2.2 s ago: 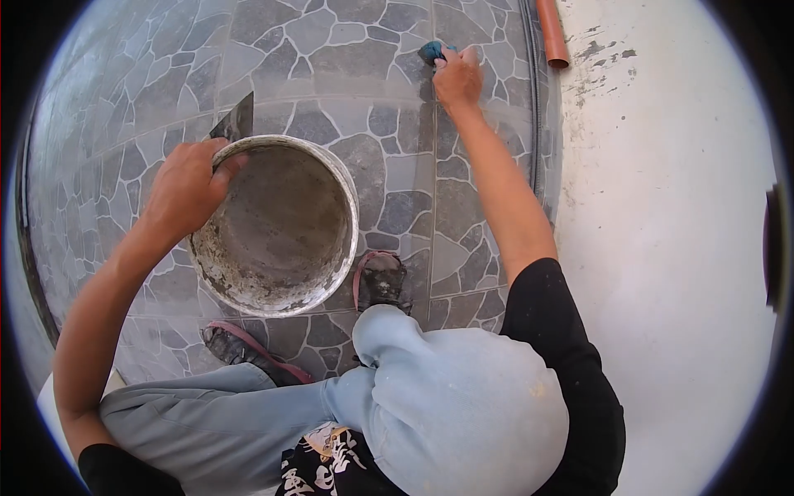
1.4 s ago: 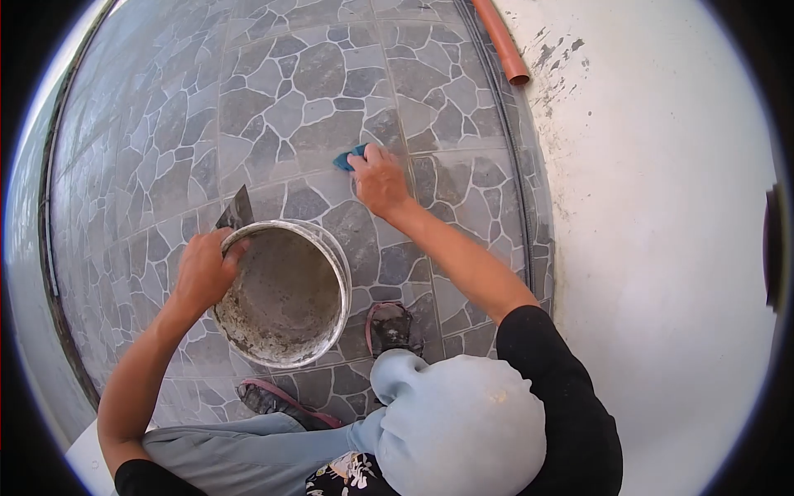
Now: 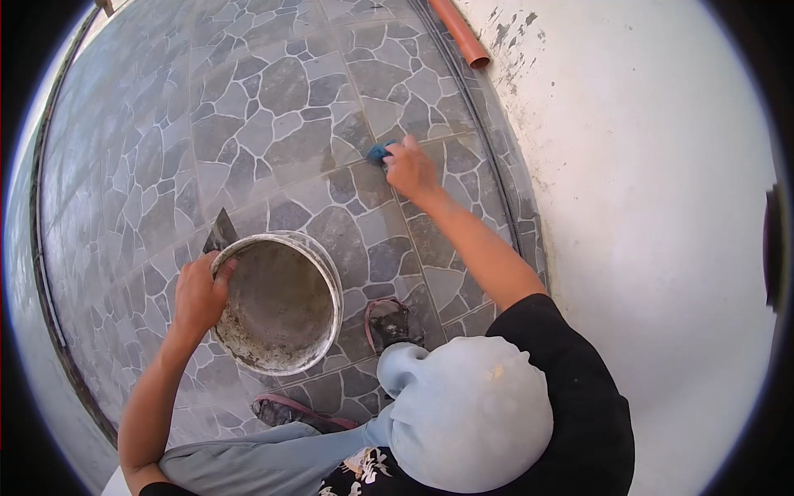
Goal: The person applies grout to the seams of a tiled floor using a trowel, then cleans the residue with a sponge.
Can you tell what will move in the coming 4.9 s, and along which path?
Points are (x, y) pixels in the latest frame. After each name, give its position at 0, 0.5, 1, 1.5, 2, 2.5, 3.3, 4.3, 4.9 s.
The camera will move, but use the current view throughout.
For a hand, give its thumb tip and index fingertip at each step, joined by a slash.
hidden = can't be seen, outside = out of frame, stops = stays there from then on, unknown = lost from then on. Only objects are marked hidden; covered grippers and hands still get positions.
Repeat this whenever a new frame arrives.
blue sponge: (380, 154) (289, 189) (271, 315) (247, 296) (366, 175) (447, 109) (490, 138) (453, 144) (482, 140)
metal trowel: (221, 233) (215, 240) (140, 260) (148, 302) (178, 245) (201, 228) (204, 227) stops
long steel rebar rod: (486, 143) (486, 143) (486, 143) (486, 143) (486, 143) (486, 143) (487, 126) (465, 129) (466, 142)
left hand: (231, 262)/(226, 264) (232, 267)/(226, 266) (139, 261)/(141, 259) (143, 306)/(144, 302) (168, 246)/(176, 242) (199, 248)/(194, 229) (202, 249)/(201, 233) stops
right hand: (395, 155)/(398, 152) (305, 179)/(303, 160) (275, 311)/(256, 306) (232, 326)/(249, 302) (272, 321)/(265, 313) (444, 116)/(449, 108) (490, 142)/(498, 139) (471, 145)/(467, 137) (489, 149)/(487, 144)

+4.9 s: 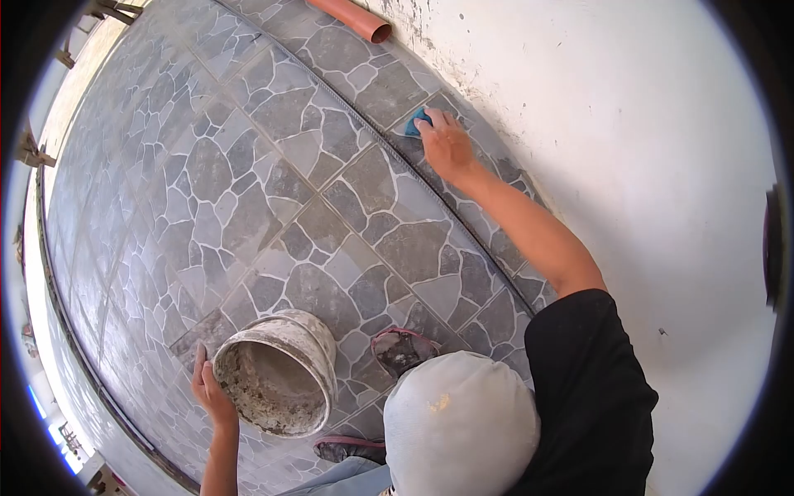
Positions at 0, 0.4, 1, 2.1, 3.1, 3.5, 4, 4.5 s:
blue sponge: (417, 122) (382, 62) (400, 62) (437, 75) (439, 92) (405, 69) (371, 71) (335, 31)
right hand: (429, 128)/(425, 124) (400, 71)/(393, 66) (408, 68)/(407, 64) (425, 87)/(424, 86) (444, 104)/(445, 94) (413, 77)/(415, 75) (389, 75)/(396, 69) (346, 46)/(353, 28)

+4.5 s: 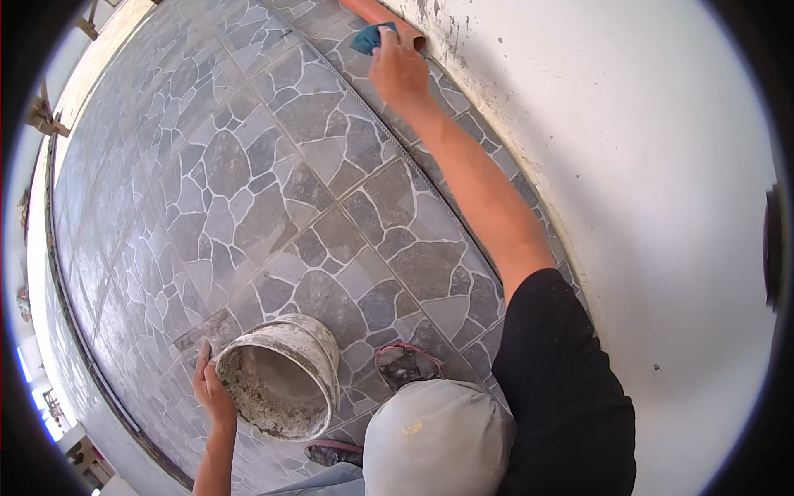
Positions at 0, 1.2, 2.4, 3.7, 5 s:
blue sponge: (371, 38) (385, 69) (472, 116) (501, 252) (379, 200)
right hand: (381, 56)/(389, 38) (396, 73)/(406, 60) (476, 134)/(481, 122) (506, 256)/(492, 250) (386, 211)/(376, 185)

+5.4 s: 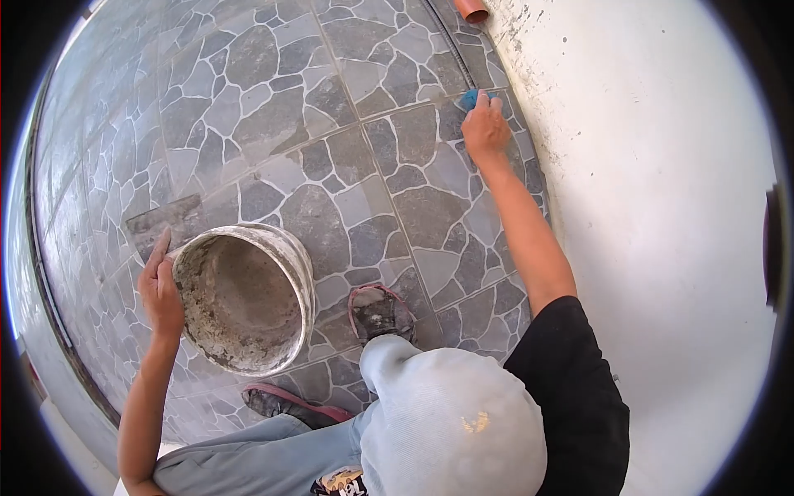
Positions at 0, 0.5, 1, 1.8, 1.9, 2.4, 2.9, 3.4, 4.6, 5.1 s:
blue sponge: (471, 100) (465, 65) (492, 43) (538, 193) (552, 293) (489, 238) (511, 311) (431, 76) (455, 86) (344, 232)
right hand: (467, 112)/(474, 95) (444, 73)/(447, 62) (493, 54)/(488, 38) (540, 219)/(544, 193) (555, 306)/(555, 289) (480, 246)/(500, 232) (508, 314)/(518, 298) (448, 102)/(438, 74) (447, 98)/(456, 79) (361, 228)/(338, 222)

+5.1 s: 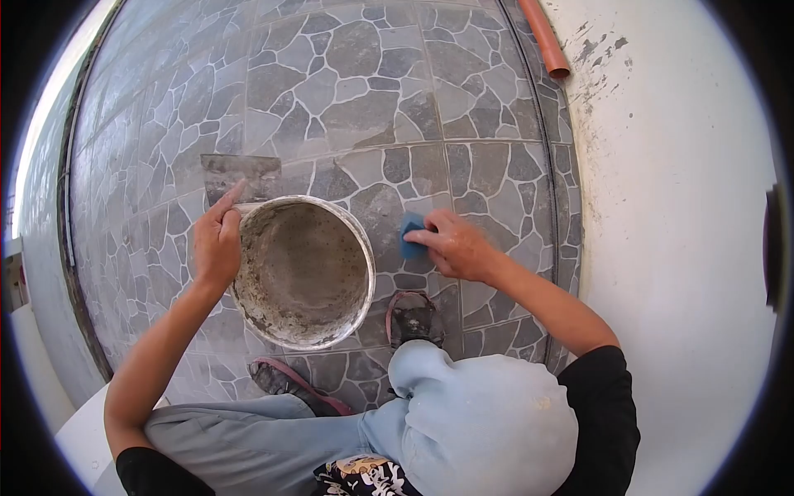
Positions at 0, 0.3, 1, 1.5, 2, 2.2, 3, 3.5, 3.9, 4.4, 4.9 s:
blue sponge: (413, 236) (409, 74) (526, 110) (532, 159) (538, 83) (526, 95) (392, 199) (404, 208) stops
wide orange PVC pipe: (545, 37) (545, 37) (545, 37) (545, 37) (545, 37) (545, 37) (545, 37) outside outside (582, 150) (577, 102)
right hand: (429, 236)/(411, 225) (416, 93)/(404, 78) (526, 120)/(538, 98) (538, 177)/(548, 158) (540, 98)/(552, 82) (524, 109)/(547, 103) (406, 215)/(405, 197) (557, 53)/(551, 58) (569, 82)/(566, 84) (579, 403)/(575, 403) (562, 251)/(590, 241)

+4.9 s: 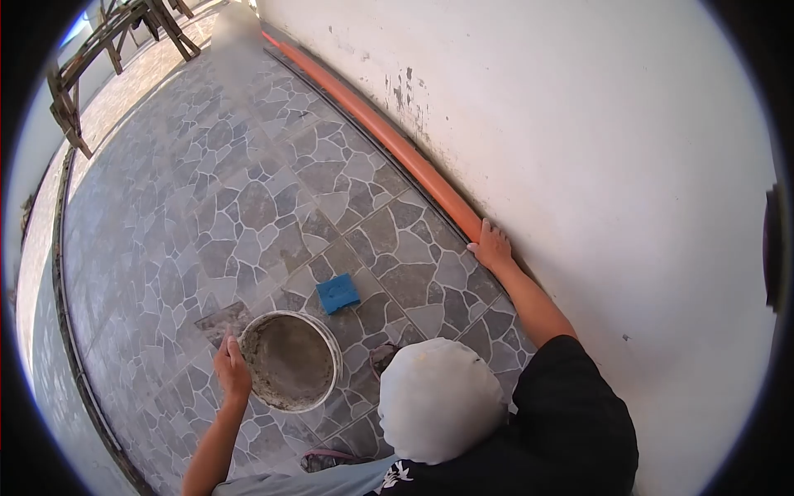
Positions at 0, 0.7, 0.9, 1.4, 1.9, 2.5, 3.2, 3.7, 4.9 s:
wide orange PVC pipe: (399, 146) (468, 209) (486, 231) (510, 262) (507, 269) stops
thin bright orange pipe: (270, 40) (270, 40) (270, 40) (270, 40) (270, 40) (419, 167) (414, 165) (449, 225) (483, 293)
right hand: (471, 248)/(487, 224) (519, 285)/(532, 265) (511, 279)/(523, 256) (527, 304)/(537, 285) (509, 248)/(511, 249) (455, 201)/(456, 199) (430, 187)/(438, 182) (478, 238)/(482, 227) (474, 274)/(474, 270)

